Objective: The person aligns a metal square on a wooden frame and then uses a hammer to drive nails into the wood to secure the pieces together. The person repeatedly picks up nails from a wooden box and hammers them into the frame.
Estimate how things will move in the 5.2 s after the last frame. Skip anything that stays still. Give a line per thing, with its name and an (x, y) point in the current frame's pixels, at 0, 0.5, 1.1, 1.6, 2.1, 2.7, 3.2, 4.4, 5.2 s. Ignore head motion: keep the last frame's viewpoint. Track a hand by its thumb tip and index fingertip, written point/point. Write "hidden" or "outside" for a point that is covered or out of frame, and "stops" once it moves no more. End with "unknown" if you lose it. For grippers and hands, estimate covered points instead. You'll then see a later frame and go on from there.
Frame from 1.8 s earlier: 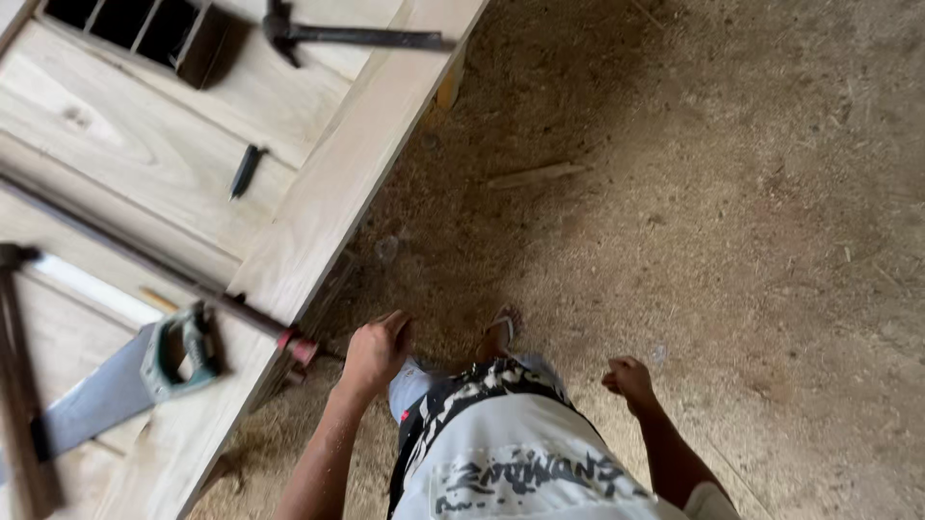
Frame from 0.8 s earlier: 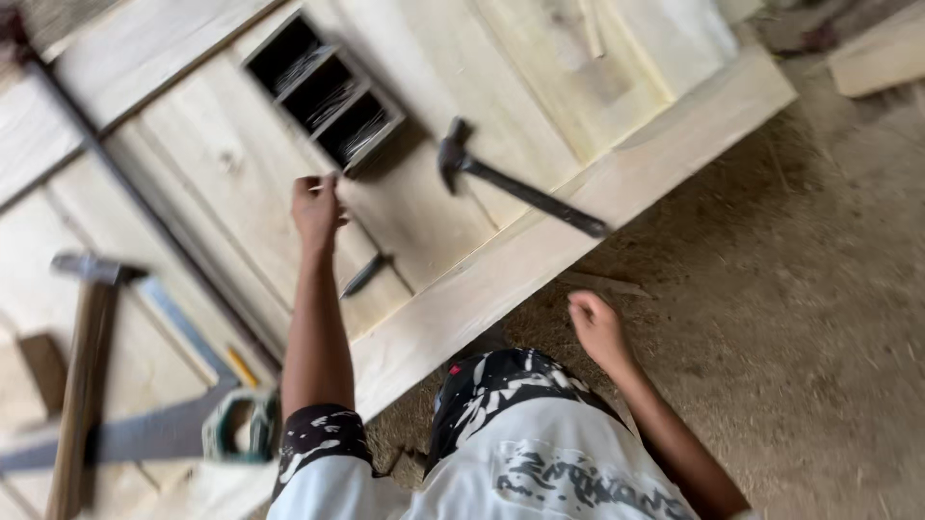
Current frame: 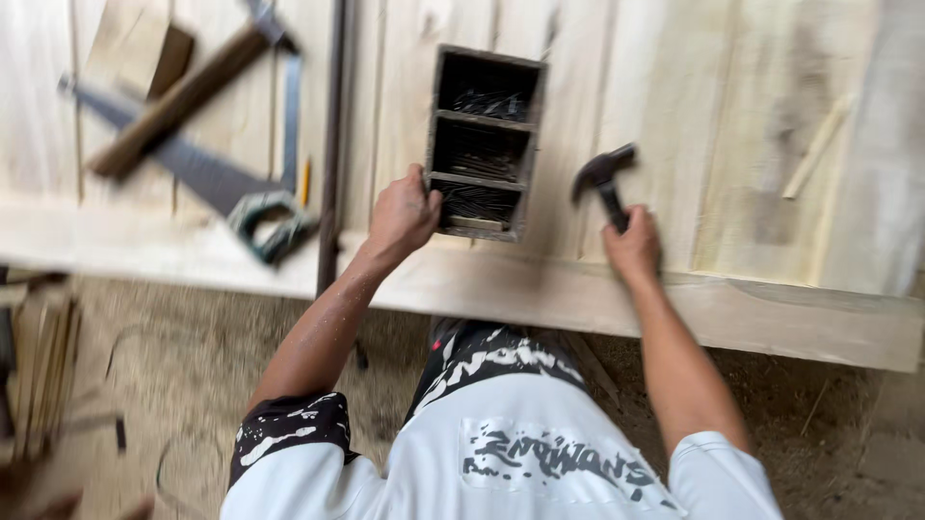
wooden three-compartment nail box: (484, 144) (425, 356) (246, 505) outside outside (23, 471) (4, 351) outside outside
black claw hammer: (614, 205) (631, 216) (408, 381) (184, 510) (105, 505) (118, 513) (177, 430) (137, 290) (121, 264)
left hand: (434, 191)/(421, 183) (390, 410)/(376, 402) outside outside outside (5, 510)/(16, 499) outside/(2, 393) outside (72, 32)/(77, 28)
right hand: (609, 225)/(628, 211) (618, 217)/(634, 210) (393, 378)/(400, 377) (180, 516)/(183, 511) (96, 519)/(106, 510) (100, 515)/(109, 511) (157, 431)/(172, 436) (106, 289)/(117, 291) (94, 260)/(103, 256)

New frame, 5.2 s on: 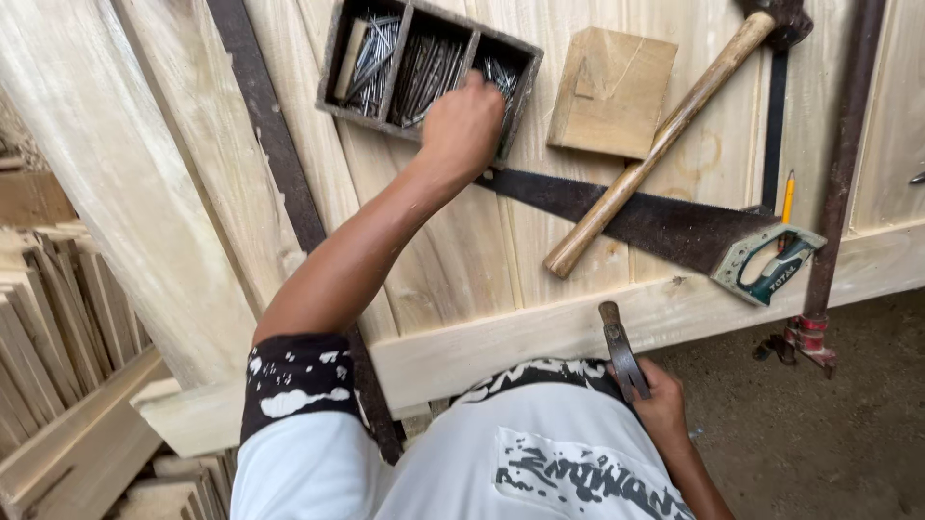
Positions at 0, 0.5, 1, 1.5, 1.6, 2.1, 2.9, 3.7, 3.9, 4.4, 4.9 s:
black claw hammer: (629, 361) (668, 372) (673, 377) (666, 361) (669, 357) (671, 339) (663, 347) (670, 344) (671, 338) (671, 346) (658, 340)
right hand: (615, 369)/(615, 361) (642, 376)/(650, 377) (646, 381)/(647, 388) (640, 369)/(641, 376) (641, 366)/(644, 372) (642, 354)/(646, 358) (635, 360)/(636, 362) (639, 358)/(644, 361) (638, 356)/(644, 359) (640, 358)/(643, 362) (629, 357)/(630, 364)

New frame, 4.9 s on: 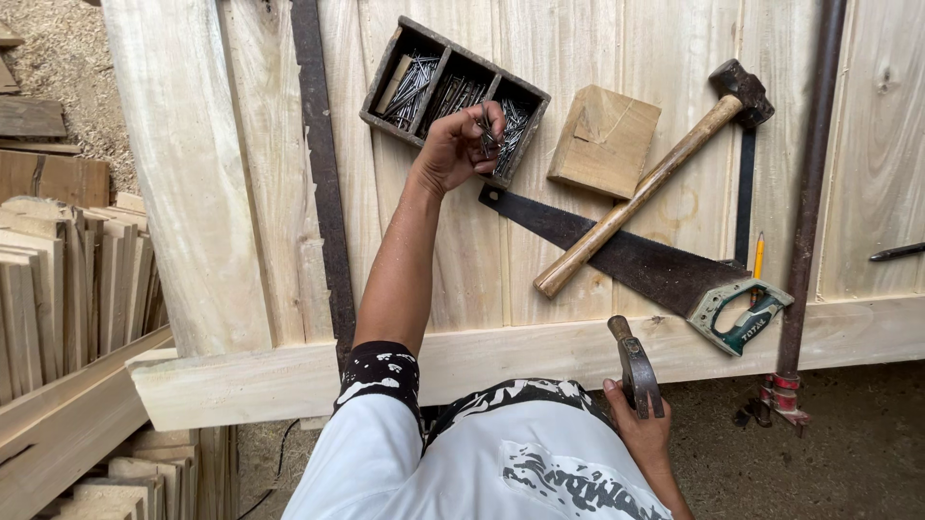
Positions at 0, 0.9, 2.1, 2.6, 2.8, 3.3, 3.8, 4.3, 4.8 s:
black claw hammer: (636, 373) (618, 340) (666, 366) (660, 358) (664, 339) (695, 340) (726, 335) (721, 331) (663, 334)
small bunch of nails: (487, 133) (567, 346) (631, 386) (565, 379) hidden hidden hidden (492, 369) (598, 440)
steel nail: hidden hidden hidden (621, 368) (626, 348) (657, 353) (685, 354) (681, 353) (639, 361)
left hand: (476, 127)/(487, 133) (565, 313)/(580, 341) (629, 375)/(648, 350) (586, 368)/(605, 367) (575, 352)/(568, 352) (532, 328)/(549, 331) (458, 311)/(463, 313) (490, 353)/(491, 361) (577, 415)/(594, 420)
right hand: (607, 386)/(608, 395) (587, 354)/(593, 339) (644, 372)/(645, 370) (629, 360)/(639, 365) (635, 340)/(645, 350) (663, 344)/(675, 351) (693, 346)/(698, 348) (692, 343)/(696, 344) (648, 349)/(652, 351)

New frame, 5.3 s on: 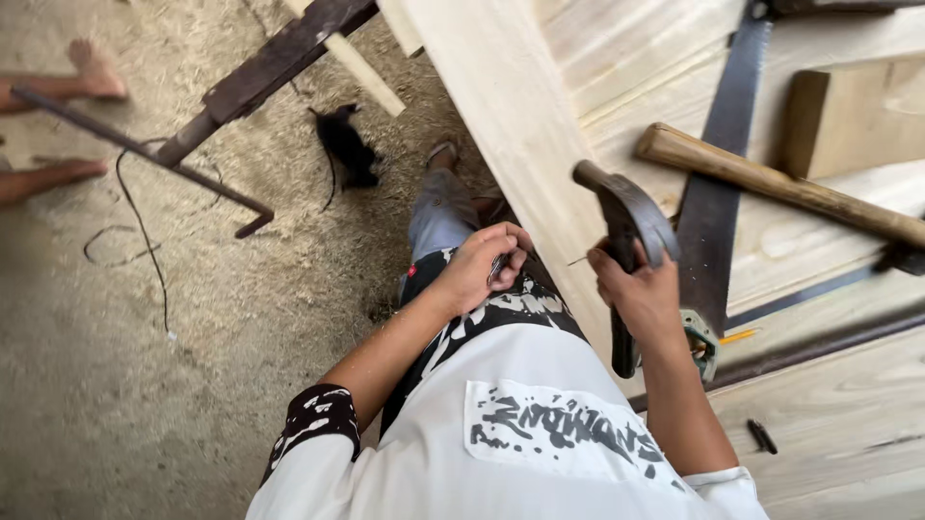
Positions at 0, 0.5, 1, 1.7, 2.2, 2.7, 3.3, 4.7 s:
black claw hammer: (626, 260) (599, 188) outside outside outside outside outside outside
small bunch of nails: (497, 267) (533, 192) outside hidden hidden hidden hidden outside
steel nail: (578, 260) (561, 185) outside outside outside outside outside hidden
left hand: (517, 242)/(526, 247) (550, 205)/(555, 205) outside outside outside outside outside outside
right hand: (592, 256)/(600, 255) (557, 185)/(564, 184) outside outside outside outside outside outside

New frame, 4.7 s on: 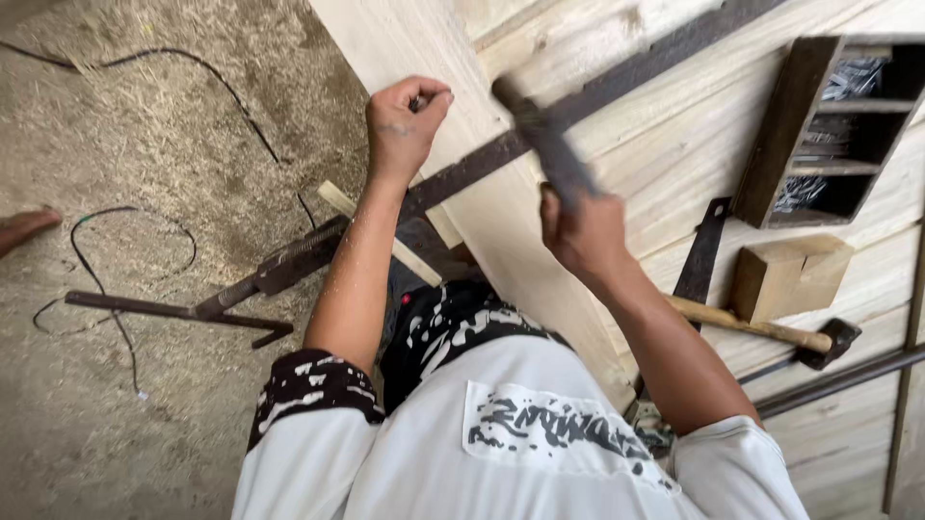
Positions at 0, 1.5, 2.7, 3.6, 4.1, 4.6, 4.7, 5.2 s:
black claw hammer: (571, 181) (726, 190) outside outside outside outside outside outside
small bunch of nails: (418, 103) (670, 187) (825, 84) hidden hidden hidden hidden hidden
steel nail: hidden hidden (864, 89) outside outside outside outside outside
left hand: (448, 98)/(448, 98) (711, 144)/(711, 156) (867, 93)/(857, 94) outside outside outside outside outside
right hand: (545, 187)/(560, 166) (694, 178)/(708, 156) (914, 101)/(898, 114) outside outside outside outside outside

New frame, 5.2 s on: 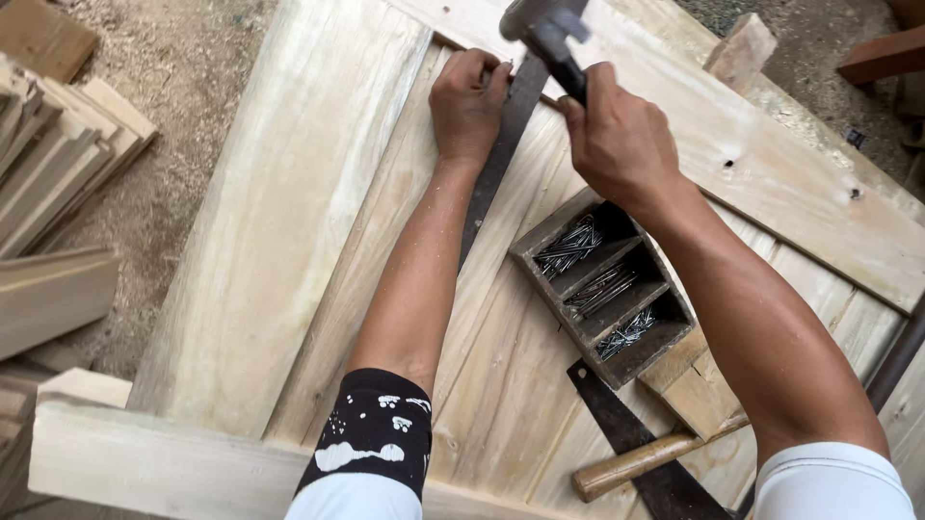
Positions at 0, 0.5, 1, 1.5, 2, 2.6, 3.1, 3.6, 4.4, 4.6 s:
black claw hammer: (575, 84) (622, 81) (608, 72) (572, 60) (600, 68) (585, 83) (787, 429) outside outside outside
small bunch of nails: hidden (459, 77) (450, 61) (446, 56) (445, 67) (444, 75) hidden hidden outside outside
left hand: (508, 58)/(497, 64) (479, 51)/(478, 51) (468, 38)/(467, 47) (466, 39)/(464, 47) (460, 41)/(457, 60) (454, 41)/(452, 58) (571, 375)/(584, 318) outside outside outside
right hand: (572, 94)/(595, 88) (593, 98)/(606, 68) (585, 86)/(604, 77) (575, 81)/(595, 66) (582, 89)/(591, 73) (590, 88)/(602, 85) (719, 436)/(735, 423) outside outside outside

